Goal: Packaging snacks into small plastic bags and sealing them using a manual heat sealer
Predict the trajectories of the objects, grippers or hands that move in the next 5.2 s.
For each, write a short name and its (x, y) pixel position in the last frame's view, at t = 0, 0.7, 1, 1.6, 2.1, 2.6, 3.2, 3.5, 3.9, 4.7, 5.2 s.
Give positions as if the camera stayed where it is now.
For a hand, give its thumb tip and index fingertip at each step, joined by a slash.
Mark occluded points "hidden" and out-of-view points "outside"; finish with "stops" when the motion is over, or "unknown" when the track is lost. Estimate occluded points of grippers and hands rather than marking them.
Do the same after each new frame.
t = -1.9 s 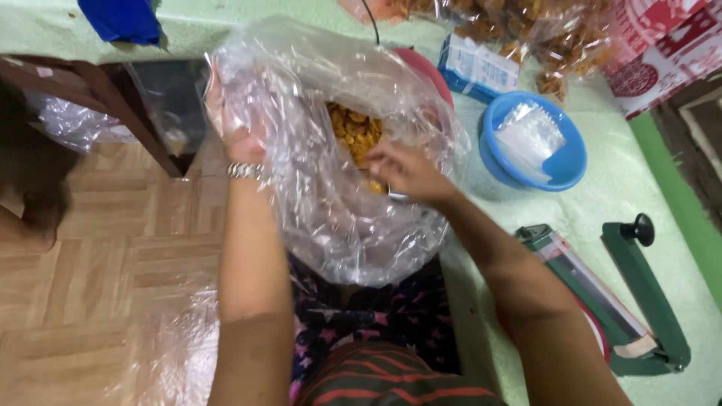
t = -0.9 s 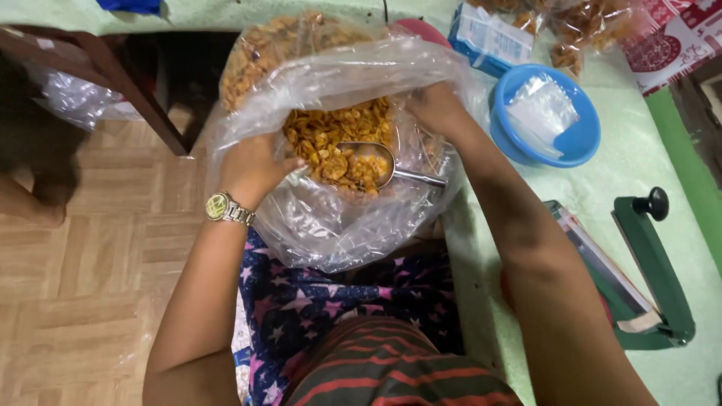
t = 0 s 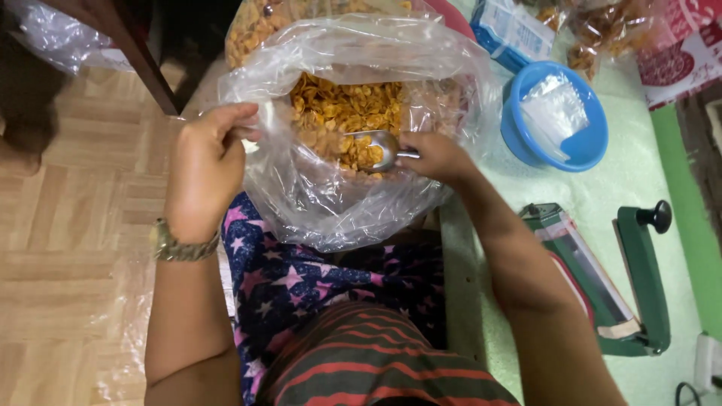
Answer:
metal scoop: (372, 151) (384, 128) (420, 132) (447, 158) (431, 146) (398, 124) (366, 103) stops
small clear snack bag: (262, 122) (269, 90) (349, 119) (357, 124) (379, 129) (370, 121) (550, 233) (570, 256) (583, 271) (500, 217) (287, 141)
left hand: (238, 141)/(260, 115) (257, 111)/(267, 91) (357, 151)/(373, 121) (387, 166)/(402, 145) (383, 148)/(394, 136) (358, 94)/(401, 85) (534, 276)/(555, 229) (553, 279)/(567, 248) (577, 296)/(595, 261) (508, 259)/(509, 193) (304, 166)/(260, 112)
right hand: (397, 164)/(404, 154) (404, 161)/(414, 152) (442, 168)/(455, 153) (480, 177)/(492, 172) (470, 163)/(474, 155) (399, 141)/(393, 123) (589, 237)/(592, 244) (558, 288)/(573, 281) (551, 316)/(564, 315) (567, 266)/(560, 218) (349, 168)/(329, 142)

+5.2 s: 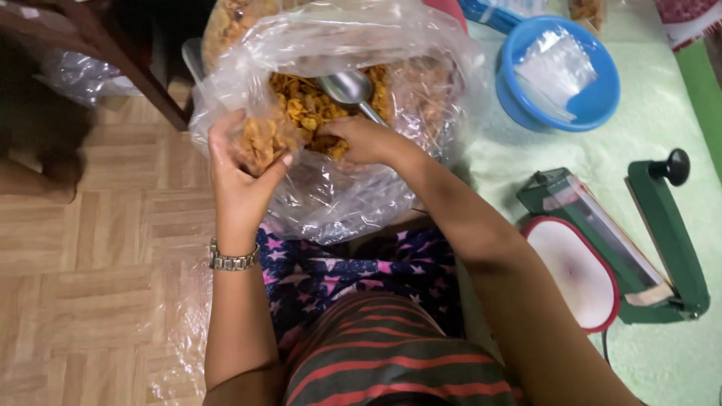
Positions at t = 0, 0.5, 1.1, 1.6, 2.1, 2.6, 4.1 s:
small clear snack bag: (266, 135) (287, 136) (330, 129) (321, 119) (357, 143) (571, 280) (597, 283)
left hand: (287, 159)/(235, 111) (314, 162)/(272, 115) (333, 158)/(313, 117) (341, 150)/(316, 111) (375, 179)/(356, 124) (552, 311)/(576, 263) (586, 308)/(609, 261)
right hand: (343, 156)/(320, 133) (347, 162)/(331, 135) (392, 78)/(389, 29) (389, 60)/(404, 10) (396, 114)/(387, 115) (611, 299)/(579, 261) outside

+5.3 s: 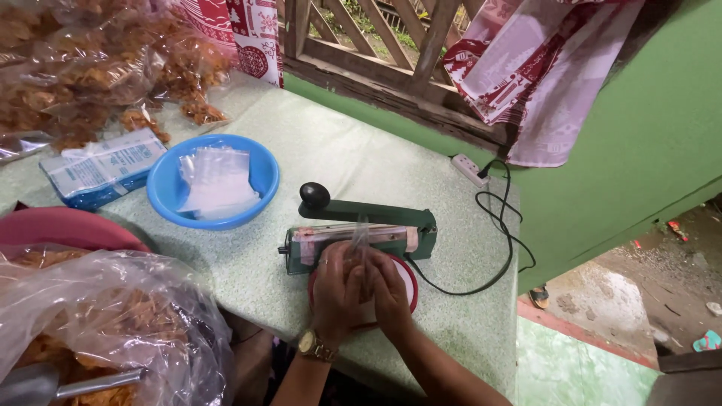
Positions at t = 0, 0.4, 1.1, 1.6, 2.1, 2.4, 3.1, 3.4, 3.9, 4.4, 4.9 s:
small clear snack bag: (360, 254) (364, 272) (364, 271) (330, 278) (323, 258) (359, 272) stops
green manual heat sealer: (361, 231) (361, 231) (361, 231) (361, 231) (361, 231) (361, 231) (361, 231) (361, 231) (346, 231) stops
left hand: (358, 266)/(355, 243) (357, 259)/(360, 251) (363, 261)/(364, 257) (280, 249)/(277, 249) (265, 243)/(261, 243) (323, 228)/(316, 226) (323, 218)/(326, 210) (323, 205)/(321, 203) (336, 173)/(325, 201) stops
right hand: (372, 267)/(364, 250) (375, 267)/(373, 258) (378, 260)/(380, 257) (329, 229)/(335, 232) (301, 206)/(303, 211) (369, 205)/(352, 205) (371, 207)/(366, 211) (357, 206)/(357, 206) stops

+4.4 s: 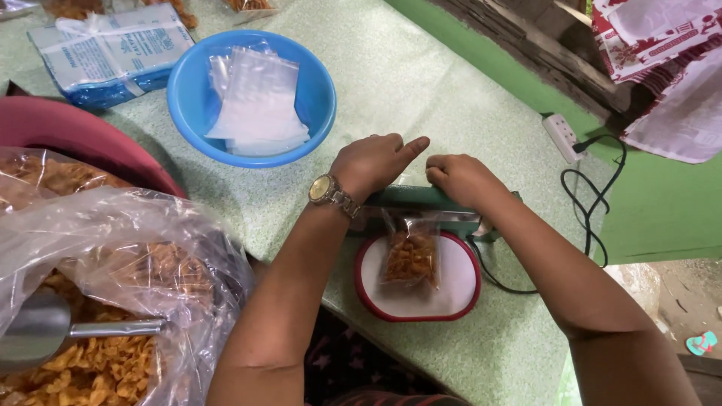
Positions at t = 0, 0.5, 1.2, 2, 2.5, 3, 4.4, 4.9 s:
small clear snack bag: (411, 254) (411, 252) (410, 244) (340, 265) (263, 296) hidden hidden hidden
green manual heat sealer: (417, 209) (423, 214) (435, 288) stops
left hand: (429, 135)/(397, 166) (429, 136)/(399, 162) (359, 189)/(374, 165) (285, 238)/(279, 246) outside/(64, 399) outside outside outside
right hand: (428, 172)/(425, 173) (430, 173)/(425, 170) (441, 164)/(438, 167) (407, 259)/(408, 236) (280, 299)/(258, 273) outside (101, 395)/(76, 399) (117, 321)/(119, 308)

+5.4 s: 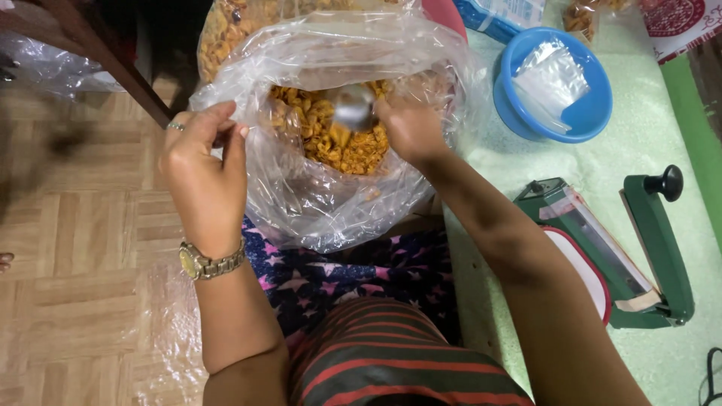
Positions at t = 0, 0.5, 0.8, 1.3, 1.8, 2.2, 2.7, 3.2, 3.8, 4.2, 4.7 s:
metal scoop: (354, 108) (340, 134) (316, 129) (317, 122) (387, 119) (404, 119) (378, 122) (398, 111) (367, 111) stops
small clear snack bag: (257, 122) (249, 119) (260, 123) (250, 117) (336, 114) (359, 125) (346, 126) (336, 116) (335, 121) (333, 120) (337, 141)
left hand: (240, 129)/(233, 109) (225, 148)/(234, 109) (266, 144)/(257, 111) (246, 154)/(244, 98) (324, 137)/(329, 107) (350, 135)/(361, 104) (337, 142)/(346, 107) (323, 133)/(320, 100) (330, 128)/(335, 85) (318, 113)/(343, 67) (351, 171)/(341, 126)
right hand: (389, 120)/(386, 117) (372, 163)/(368, 151) (341, 166)/(341, 153) (341, 160)/(340, 147) (423, 158)/(421, 142) (446, 145)/(446, 131) (422, 137)/(417, 123) (436, 140)/(433, 121) (363, 124)/(356, 103) (360, 130)/(355, 121) (331, 104)/(331, 96)

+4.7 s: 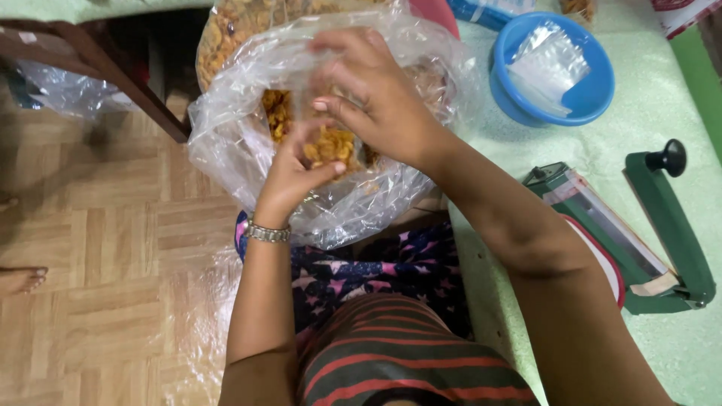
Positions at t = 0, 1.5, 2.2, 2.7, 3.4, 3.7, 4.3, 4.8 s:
small clear snack bag: (327, 138) (328, 125) (350, 124) (352, 123) (546, 178) (653, 246) (634, 253) (631, 247)
left hand: (345, 167)/(333, 123) (320, 163)/(311, 123) (344, 159)/(335, 121) (354, 162)/(337, 122) (540, 236)/(548, 146) (653, 288)/(672, 223) (620, 264)/(623, 224) (626, 266)/(638, 226)
right hand: (314, 101)/(314, 93) (389, 62)/(383, 43) (390, 92)/(374, 73) (344, 67)/(347, 76) (563, 193)/(558, 160) (669, 265)/(665, 245) (668, 297)/(663, 259) (658, 273)/(672, 253)

